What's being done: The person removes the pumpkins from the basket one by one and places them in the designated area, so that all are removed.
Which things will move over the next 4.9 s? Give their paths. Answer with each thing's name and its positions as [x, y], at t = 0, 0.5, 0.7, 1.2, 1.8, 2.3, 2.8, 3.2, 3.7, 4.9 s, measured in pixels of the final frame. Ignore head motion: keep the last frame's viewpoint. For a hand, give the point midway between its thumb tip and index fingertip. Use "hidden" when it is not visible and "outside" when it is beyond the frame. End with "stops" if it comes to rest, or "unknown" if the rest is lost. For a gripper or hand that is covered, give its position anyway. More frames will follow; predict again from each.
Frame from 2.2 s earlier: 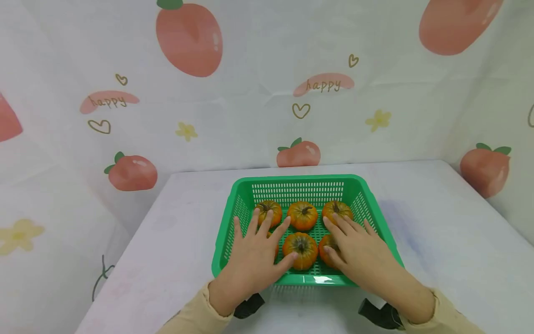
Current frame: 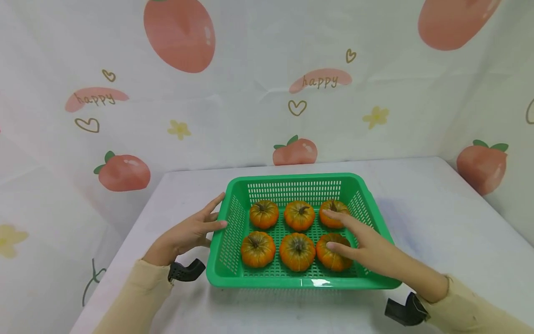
small orange pumpkin: [334, 252] [334, 252] [334, 252] [331, 255] [330, 258] [329, 246] [341, 230] [359, 209] [387, 189] [393, 202]
right hand: [323, 229] [318, 241] [318, 245] [321, 255] [320, 261] [318, 246] [329, 229] [350, 207] [381, 184] [390, 196]

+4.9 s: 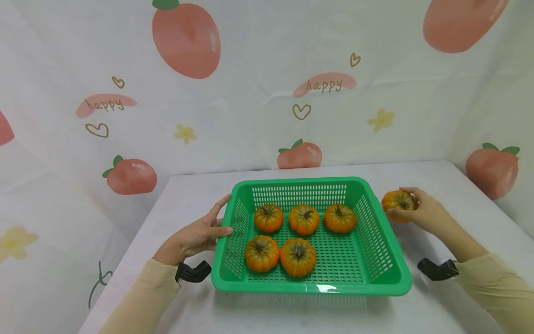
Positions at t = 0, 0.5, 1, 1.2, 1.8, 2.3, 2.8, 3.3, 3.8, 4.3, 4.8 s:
right hand: [396, 200] [393, 207] [391, 206] [390, 205] [391, 205] [392, 204] [393, 204] [393, 204] [397, 200] [406, 181] [388, 181]

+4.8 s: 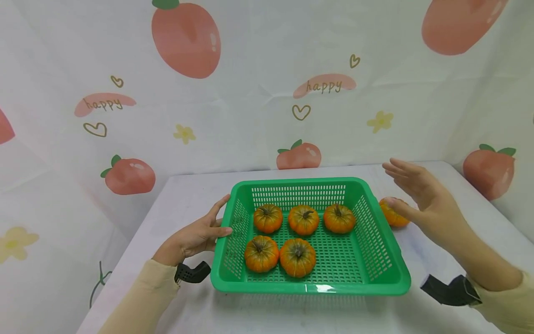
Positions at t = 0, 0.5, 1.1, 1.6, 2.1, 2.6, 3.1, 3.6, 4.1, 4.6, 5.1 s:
small orange pumpkin: [297, 258] [297, 258] [297, 258] [297, 258] [297, 258] [296, 265] [296, 264] [298, 251] [311, 229] [333, 204] [365, 182]
right hand: [387, 182] [337, 219] [295, 243] [293, 244] [289, 257] [287, 269] [287, 267] [288, 251] [301, 228] [329, 200] [365, 177]

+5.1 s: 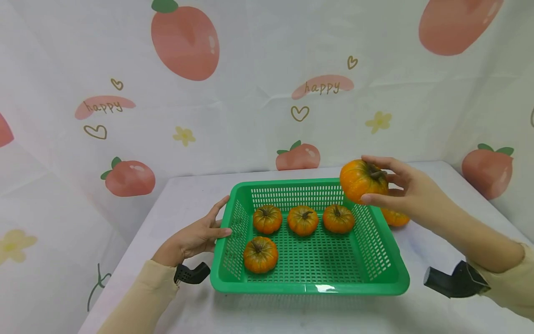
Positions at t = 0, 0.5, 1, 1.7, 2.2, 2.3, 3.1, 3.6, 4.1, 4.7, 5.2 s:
small orange pumpkin: [364, 182] [403, 170] [423, 171] [433, 189] [434, 202] [433, 204] [428, 214] stops
right hand: [363, 177] [404, 163] [423, 164] [436, 183] [434, 195] [434, 197] [429, 208] stops

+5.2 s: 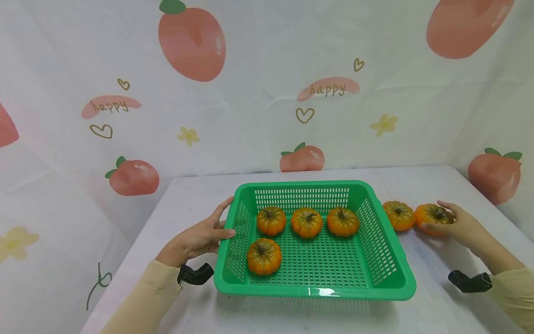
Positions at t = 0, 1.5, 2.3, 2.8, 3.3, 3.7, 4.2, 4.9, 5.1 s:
right hand: [434, 213] [420, 165] [346, 167] [290, 200] [264, 231] [258, 245] [256, 257] [256, 264] [255, 265]

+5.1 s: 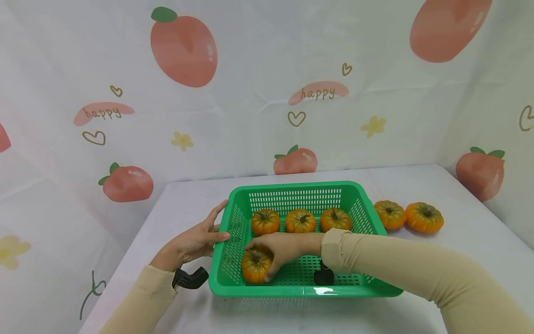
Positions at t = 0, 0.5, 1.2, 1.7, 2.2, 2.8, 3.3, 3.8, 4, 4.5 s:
small orange pumpkin: [258, 265] [260, 262] [263, 239] [283, 217] [308, 199] [348, 182] [385, 176] [411, 177] [419, 180] [431, 190]
right hand: [251, 266] [252, 263] [257, 241] [277, 218] [304, 198] [345, 180] [386, 174] [411, 171] [418, 174] [432, 184]

